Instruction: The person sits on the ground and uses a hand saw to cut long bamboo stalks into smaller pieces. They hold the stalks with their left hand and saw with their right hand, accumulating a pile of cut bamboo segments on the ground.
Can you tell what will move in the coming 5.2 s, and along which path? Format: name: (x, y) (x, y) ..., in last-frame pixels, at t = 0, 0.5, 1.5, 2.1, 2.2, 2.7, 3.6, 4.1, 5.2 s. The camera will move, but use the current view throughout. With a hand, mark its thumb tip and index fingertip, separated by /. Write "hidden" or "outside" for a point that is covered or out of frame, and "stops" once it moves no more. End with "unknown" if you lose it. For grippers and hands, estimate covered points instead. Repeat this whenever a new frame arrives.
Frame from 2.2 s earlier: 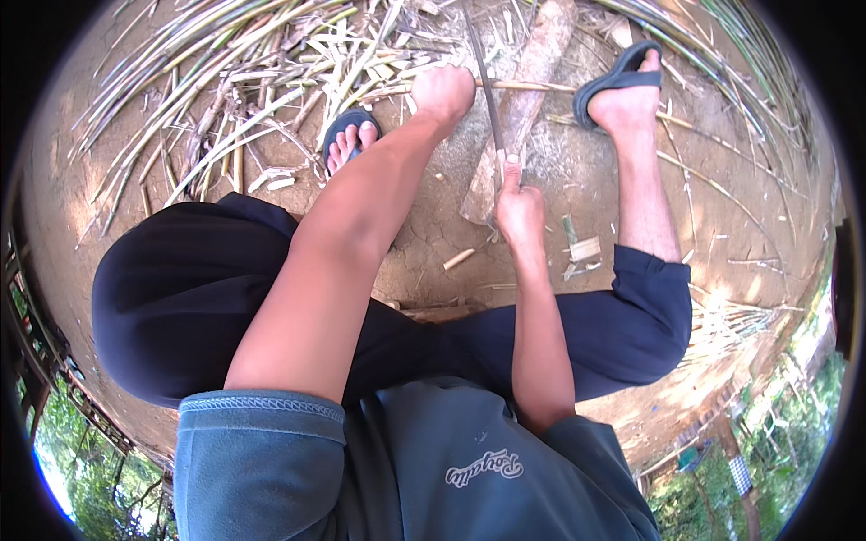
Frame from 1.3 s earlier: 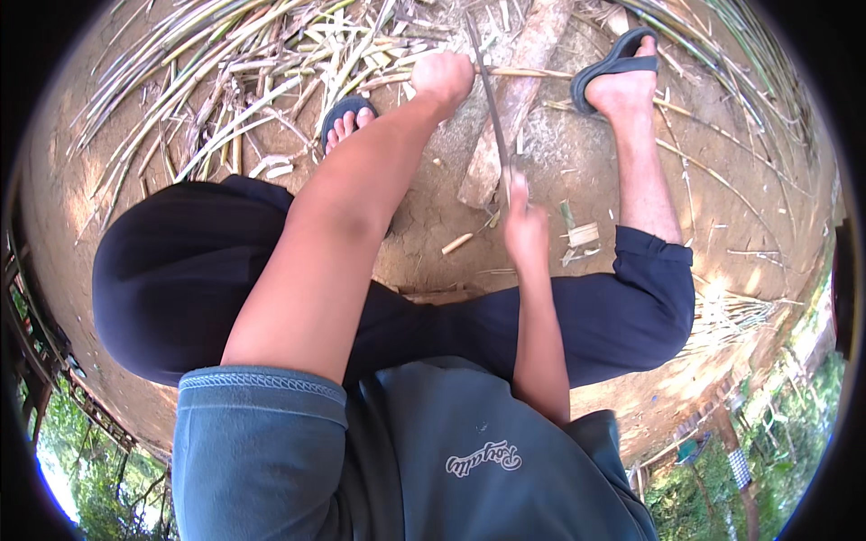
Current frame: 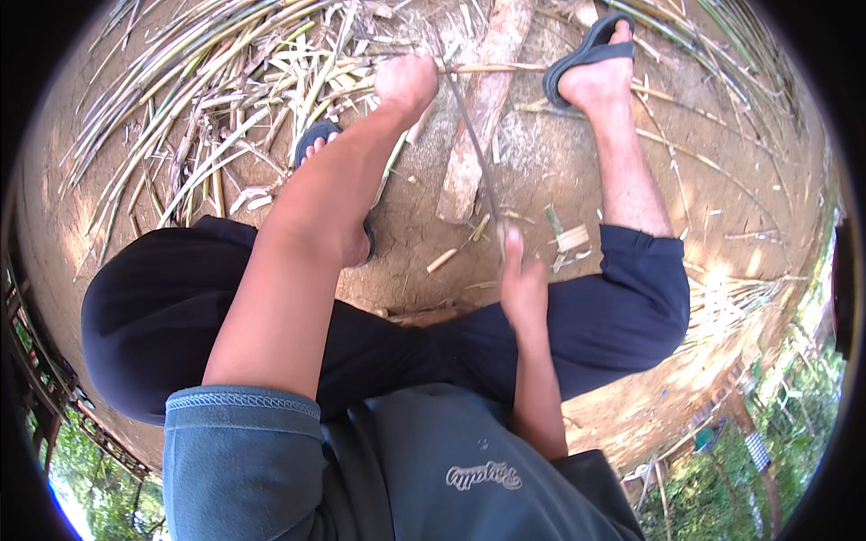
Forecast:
hand saw with wooden handle: (484, 176) (490, 162) (482, 170) (493, 179) (488, 172) (492, 175) (474, 126) (470, 144) (473, 97)
left hand: (423, 62)/(419, 67) (435, 77)/(417, 76) (448, 62)/(434, 80) (449, 72)/(434, 71) (444, 74)/(432, 72) (429, 85)/(429, 74) (433, 84)/(427, 75) (423, 82)/(420, 74) (422, 97)/(425, 87)
right hand: (506, 203)/(503, 228) (511, 224)/(505, 264) (502, 258)/(498, 278) (506, 259)/(501, 284) (507, 257)/(503, 282) (508, 252)/(508, 278) (488, 194)/(489, 225) (482, 201)/(481, 223) (491, 163)/(489, 189)

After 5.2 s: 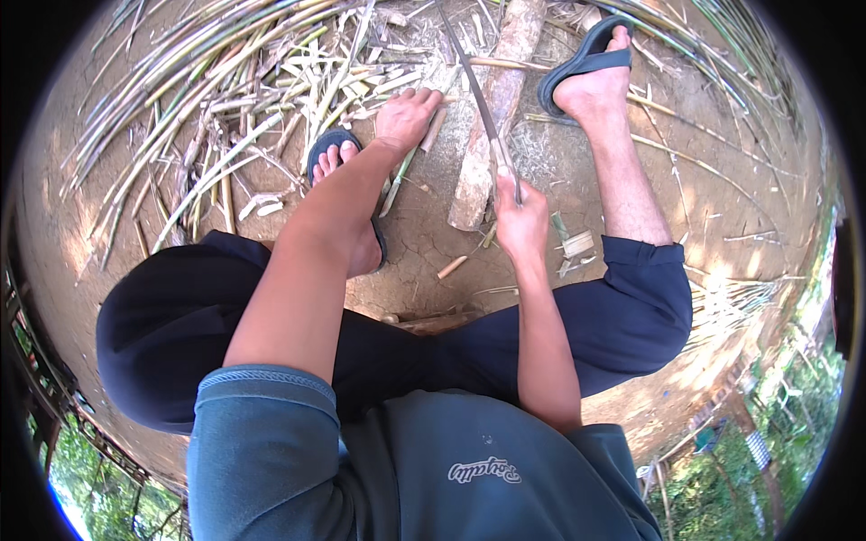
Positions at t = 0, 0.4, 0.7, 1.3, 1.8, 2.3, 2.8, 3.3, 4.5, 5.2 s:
hand saw with wooden handle: (484, 111) (617, 166) (695, 300) (654, 277) (640, 258) (629, 239) (651, 267) (660, 296) (653, 265) (541, 247)
thin tan bamboo stalk: (648, 103) (648, 103) (648, 103) (656, 111) (655, 120) (674, 131) stops
yellow-green bamboo stalk with gray sheath: hidden hidden hidden hidden hidden hidden (649, 25) (743, 124) (625, 87) (623, 125)
left hand: (431, 108)/(433, 98) (385, 41)/(378, 33) (413, 45)/(408, 32) (537, 91)/(535, 79) (571, 88)/(578, 72) (338, 13)/outside outside (669, 90)/(637, 57) (460, 60)/(450, 34) (409, 107)/(397, 98)
right hand: (502, 176)/(499, 201) (577, 253)/(558, 258) (620, 383)/(595, 368) (595, 368)/(570, 363) (595, 339)/(568, 341) (587, 324)/(560, 335) (592, 343)/(561, 343) (595, 364)/(569, 357) (584, 358)/(558, 351) (526, 322)/(507, 328)

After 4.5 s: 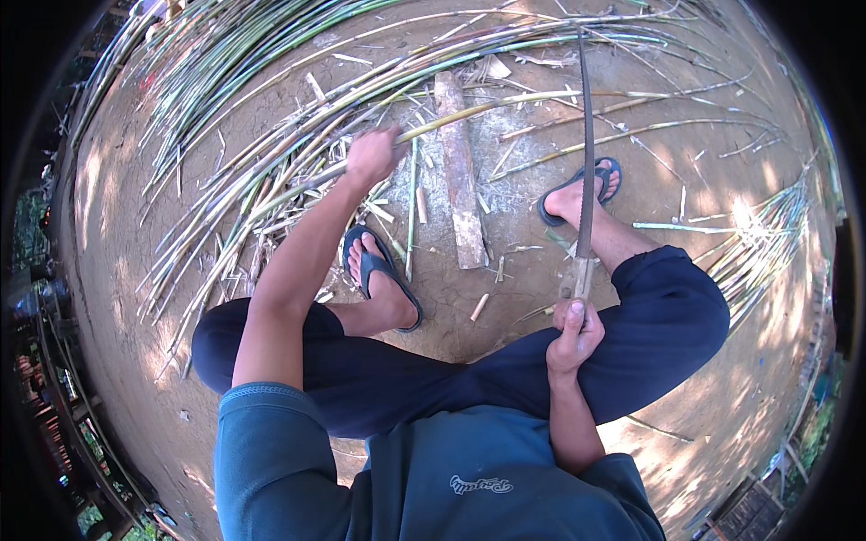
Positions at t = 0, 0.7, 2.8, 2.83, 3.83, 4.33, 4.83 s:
hand saw with wooden handle: (587, 196) (498, 236) (452, 219) (456, 226) (438, 184) (437, 184) (434, 179)
yellow-green bamboo stalk with gray sheath: (521, 99) (549, 128) (583, 121) stops
left hand: (407, 148)/(395, 134) (398, 198)/(390, 196) (412, 182)/(409, 192) (412, 183)/(409, 192) (415, 182)/(413, 190) (416, 185)/(414, 188) (415, 191)/(412, 187)
right hand: (576, 303)/(560, 315) (516, 298)/(512, 317) (473, 252)/(484, 284) (473, 254)/(484, 287) (460, 217)/(469, 251) (461, 214)/(471, 249) (453, 201)/(462, 237)

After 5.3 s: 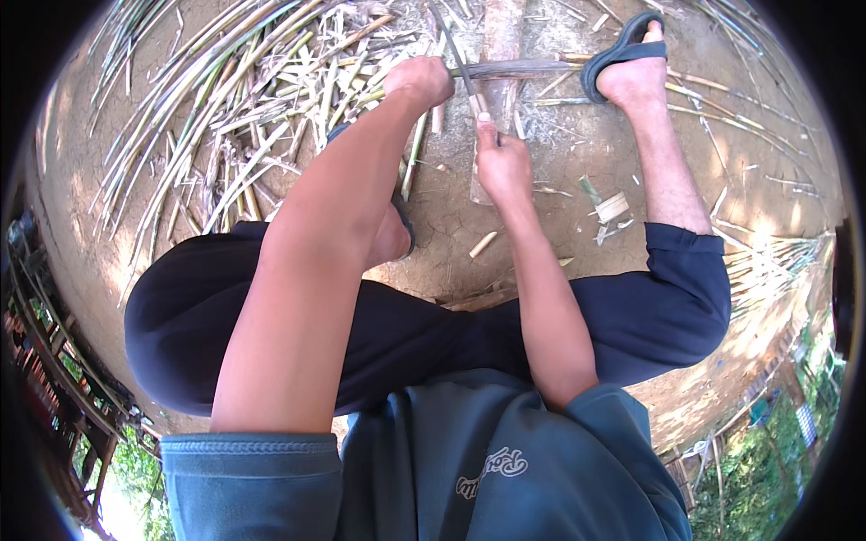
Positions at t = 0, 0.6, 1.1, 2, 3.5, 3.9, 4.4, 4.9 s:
hand saw with wooden handle: (468, 84) (475, 107) (480, 130) (476, 121) (491, 146) (493, 149) (494, 146) (683, 193)
yellow-green bamboo stalk with gray sheath: (683, 91) (680, 90) (681, 92) (683, 92) (676, 85) (676, 83) (689, 90) (707, 106)
left hand: (440, 80)/(429, 78) (435, 93)/(429, 87) (428, 87)/(423, 82) (429, 79)/(424, 73) (433, 73)/(426, 68) (435, 75)/(428, 69) (407, 56)/(377, 35) (503, 37)/(482, 36)
right hand: (482, 117)/(485, 161) (490, 153)/(492, 194) (494, 178)/(497, 213) (490, 159)/(492, 197) (509, 203)/(509, 235) (506, 201)/(508, 234) (516, 243)/(520, 260) (626, 286)/(601, 303)

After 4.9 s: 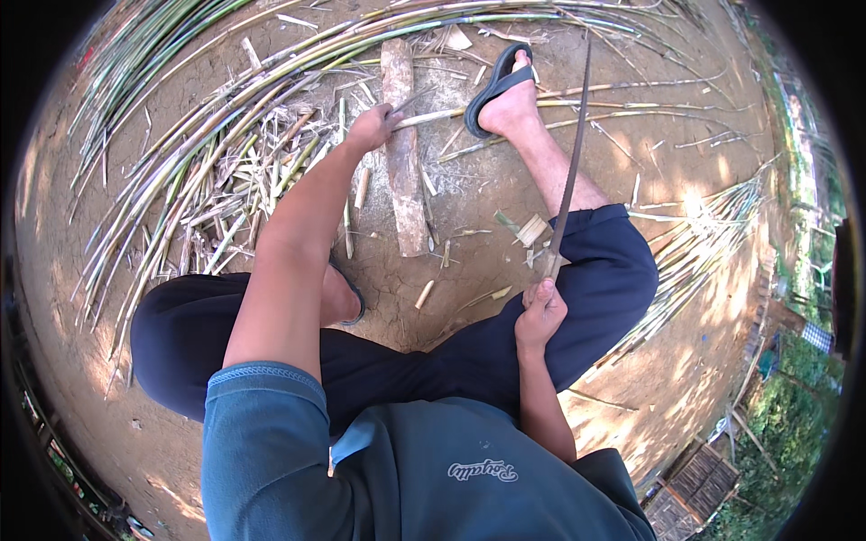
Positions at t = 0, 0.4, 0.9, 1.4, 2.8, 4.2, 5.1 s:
hand saw with wooden handle: (570, 183) (544, 205) (536, 210) (581, 200) (525, 187) (534, 196) (525, 208)
yellow-green bamboo stalk with gray sheath: (562, 103) (562, 106) (573, 109) (575, 108) (582, 110) stops
yellowish bamboo stalk with dark nodes: hidden hidden hidden hidden (394, 9) (429, 61) (507, 110)
left hand: (404, 114)/(389, 118) (342, 135)/(345, 143) (370, 115)/(358, 105) (400, 131)/(399, 119) (245, 99)/(229, 102) (254, 198)/(242, 187) (361, 158)/(339, 119)
right hand: (548, 279)/(534, 304) (536, 281)/(528, 304) (523, 301)/(513, 315) (547, 300)/(526, 323) (509, 282)/(495, 310) (510, 301)/(496, 317) (509, 306)/(498, 322)

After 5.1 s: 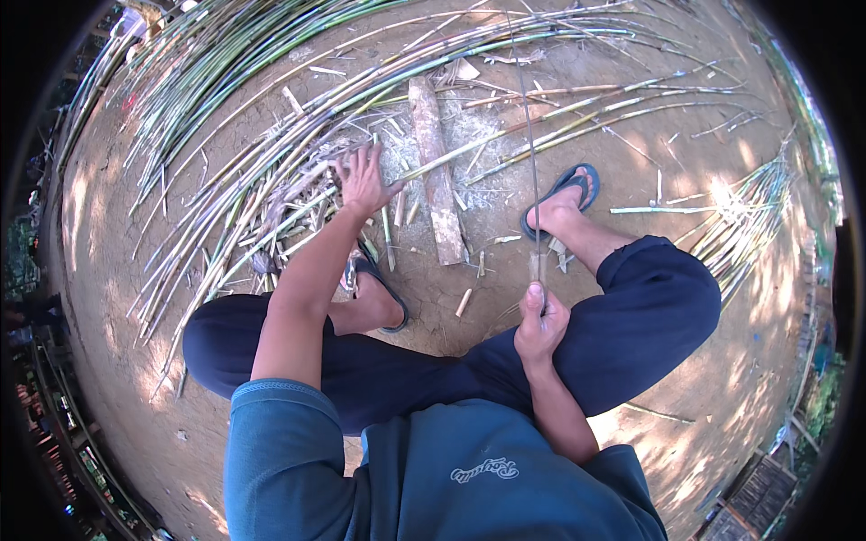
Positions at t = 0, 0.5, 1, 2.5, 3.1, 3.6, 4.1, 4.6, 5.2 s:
hand saw with wooden handle: (536, 196) (511, 213) (493, 250) (446, 237) (448, 251) (445, 249) (446, 241) (438, 236) (446, 242)
yellowish bamboo stalk with dark nodes: (521, 124) (502, 140) (493, 149) (494, 140) (492, 143) (489, 142) (489, 139) (478, 138) (475, 136)
left hand: (401, 180)/(378, 147) (365, 225)/(350, 228) (383, 223)/(365, 221) (397, 199)/(385, 199) (398, 202)/(387, 203) (401, 200)/(391, 206) (400, 198)/(393, 204) (389, 197)/(386, 205) (386, 196)/(386, 203)
right hand: (531, 286)/(527, 307) (517, 292)/(518, 314) (505, 289)/(515, 315) (470, 275)/(484, 308) (470, 282)/(480, 315) (468, 280)/(485, 317) (469, 272)/(488, 311) (464, 263)/(487, 300) (474, 271)/(494, 307)

